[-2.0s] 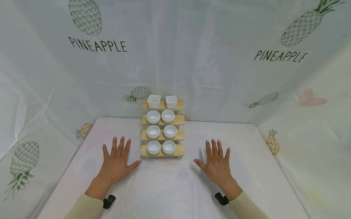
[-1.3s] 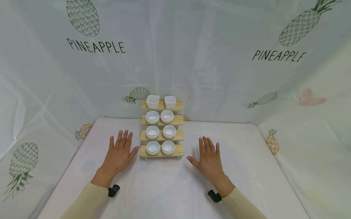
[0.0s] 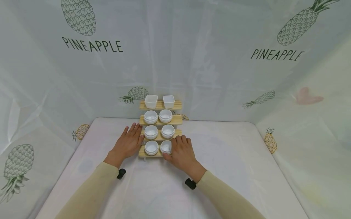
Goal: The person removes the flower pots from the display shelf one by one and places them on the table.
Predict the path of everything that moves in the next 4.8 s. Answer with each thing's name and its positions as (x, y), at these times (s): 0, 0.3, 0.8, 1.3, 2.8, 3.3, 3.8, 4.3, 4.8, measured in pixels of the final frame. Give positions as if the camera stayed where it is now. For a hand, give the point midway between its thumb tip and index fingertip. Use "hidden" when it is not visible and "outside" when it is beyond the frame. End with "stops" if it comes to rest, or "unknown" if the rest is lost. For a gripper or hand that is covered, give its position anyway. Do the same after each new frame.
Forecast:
round white ceramic pot: (166, 147) (168, 148) (194, 141) stops
right hand: (169, 151) (171, 151) (196, 143) (199, 143) (199, 140) (198, 140) (184, 144) (154, 151) (152, 151)

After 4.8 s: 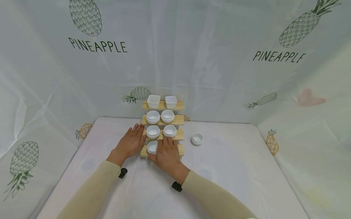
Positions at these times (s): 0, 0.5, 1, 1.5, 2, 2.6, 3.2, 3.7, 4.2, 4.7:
round white ceramic pot: (153, 147) (155, 149) (170, 151) (198, 147) (211, 141) stops
right hand: (155, 150) (157, 152) (173, 155) (201, 150) (215, 143) (215, 144) (215, 144) (215, 143) (215, 142) (200, 133)

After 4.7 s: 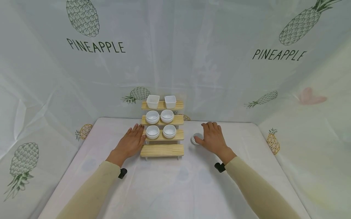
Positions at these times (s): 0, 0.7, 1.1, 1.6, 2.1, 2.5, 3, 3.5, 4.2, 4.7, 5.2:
round white ceramic pot: (169, 131) (169, 131) (170, 132) (173, 133) (185, 138) (197, 145) (197, 151) (197, 151) (197, 151) (197, 151) hidden
right hand: (200, 133) (172, 133) (172, 135) (175, 137) (189, 141) (200, 148) (201, 154) (202, 155) (201, 154) (200, 154) (184, 142)

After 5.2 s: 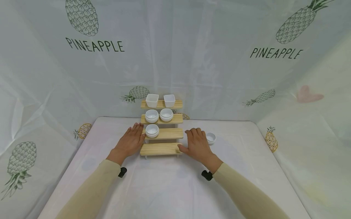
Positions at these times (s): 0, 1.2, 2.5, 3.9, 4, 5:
round white ceramic pot: (152, 131) (156, 132) (179, 136) (212, 149) stops
right hand: (183, 140) (157, 134) (182, 140) (216, 152) stops

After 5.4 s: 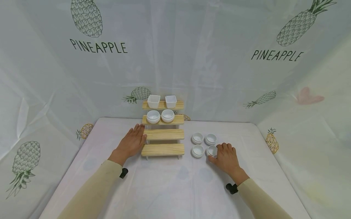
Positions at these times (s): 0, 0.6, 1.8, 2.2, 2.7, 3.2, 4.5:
round white ceramic pot: (168, 116) (168, 116) (168, 116) (167, 115) (173, 119) (182, 125) (197, 164)
right hand: (217, 155) (216, 154) (172, 119) (169, 119) (176, 121) (185, 127) (200, 169)

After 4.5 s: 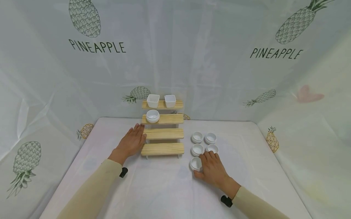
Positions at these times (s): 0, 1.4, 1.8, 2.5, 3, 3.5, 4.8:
round white ceramic pot: (153, 116) (153, 116) (153, 116) (151, 117) (154, 117) (159, 119) (200, 142)
right hand: (199, 168) (185, 134) (164, 124) (152, 118) (156, 118) (162, 121) (204, 145)

